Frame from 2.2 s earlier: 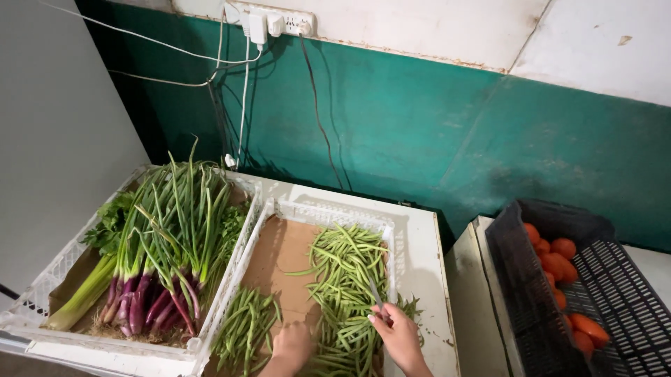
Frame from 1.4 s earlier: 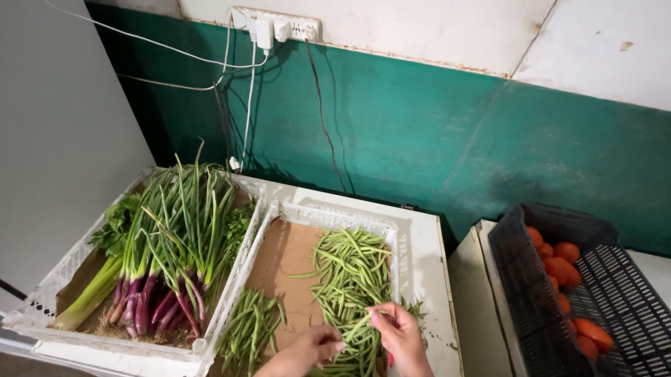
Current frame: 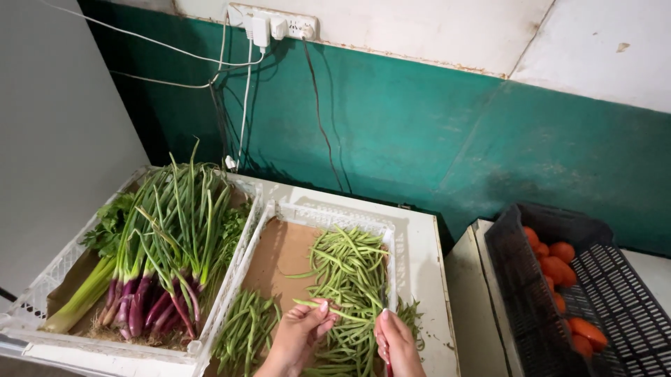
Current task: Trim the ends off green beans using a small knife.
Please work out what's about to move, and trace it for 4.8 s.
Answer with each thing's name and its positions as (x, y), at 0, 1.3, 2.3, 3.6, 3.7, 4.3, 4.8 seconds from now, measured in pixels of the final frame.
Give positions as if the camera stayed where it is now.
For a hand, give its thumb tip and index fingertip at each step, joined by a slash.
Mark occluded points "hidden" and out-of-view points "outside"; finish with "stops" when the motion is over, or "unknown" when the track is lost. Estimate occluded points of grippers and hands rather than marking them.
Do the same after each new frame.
small red-handled knife: (386, 351) hidden (415, 312) (411, 318) (409, 317) (397, 314) (379, 302)
green bean: hidden hidden hidden hidden (315, 356) (361, 327) (359, 326)
left hand: (322, 308)/(326, 305) (319, 310)/(324, 309) (240, 333)/(240, 315) (320, 360)/(320, 347) (324, 352)/(325, 343) (352, 352)/(356, 346) (348, 345)/(354, 338)
right hand: (385, 313)/(381, 334) (364, 328)/(363, 350) (411, 317)/(421, 321) (402, 306)/(397, 305) (404, 303)/(392, 302) (383, 310)/(373, 309) (378, 315)/(375, 318)

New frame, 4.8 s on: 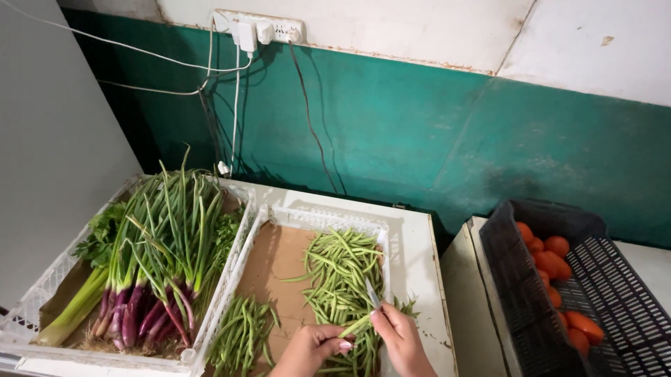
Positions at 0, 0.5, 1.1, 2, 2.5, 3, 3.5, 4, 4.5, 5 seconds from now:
small red-handled knife: (375, 301) (396, 345) (419, 319) (415, 303) (403, 315) (395, 309) (392, 310) (389, 313) (384, 326) (388, 317)
green bean: (355, 326) (302, 290) (261, 289) hidden hidden hidden hidden hidden hidden hidden
long green bean: hidden hidden hidden hidden (345, 330) (356, 341) (357, 342) (348, 338) (332, 310) (334, 315)
left hand: (345, 345)/(351, 338) (313, 308)/(316, 301) (245, 317)/(248, 309) outside/(326, 376) (338, 339)/(333, 333) (354, 345)/(356, 344) (353, 335)/(360, 344) (345, 325)/(351, 327) (328, 310)/(331, 304) (326, 312)/(335, 310)
right hand: (374, 314)/(371, 317) (388, 312)/(390, 338) (414, 327)/(419, 332) (405, 313)/(412, 306) (401, 304)/(393, 304) (381, 307)/(376, 312) (383, 306)/(374, 312) (379, 312)/(373, 305) (372, 330)/(368, 323) (370, 333)/(369, 328)

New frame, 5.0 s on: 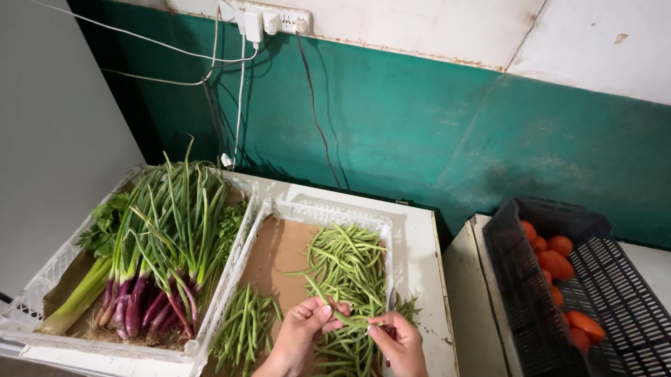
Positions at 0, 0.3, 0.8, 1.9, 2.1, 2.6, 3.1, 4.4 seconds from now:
small red-handled knife: (390, 314) (396, 333) (377, 322) (383, 318) (399, 313) (390, 327) (384, 339) (413, 313)
curved green bean: hidden hidden hidden hidden hidden (350, 305) (351, 314) (322, 300)
left hand: (329, 308)/(338, 306) (330, 309)/(341, 305) (305, 311)/(306, 309) outside/(322, 374) (336, 360)/(314, 348) (335, 321)/(328, 328) (346, 338)/(333, 342) (327, 320)/(325, 325)
right hand: (372, 330)/(371, 325) (374, 329)/(377, 323) (362, 339)/(366, 329) (370, 331)/(370, 323) (383, 325)/(384, 316) (375, 322)/(377, 322) (381, 311)/(377, 329) (400, 328)/(409, 319)

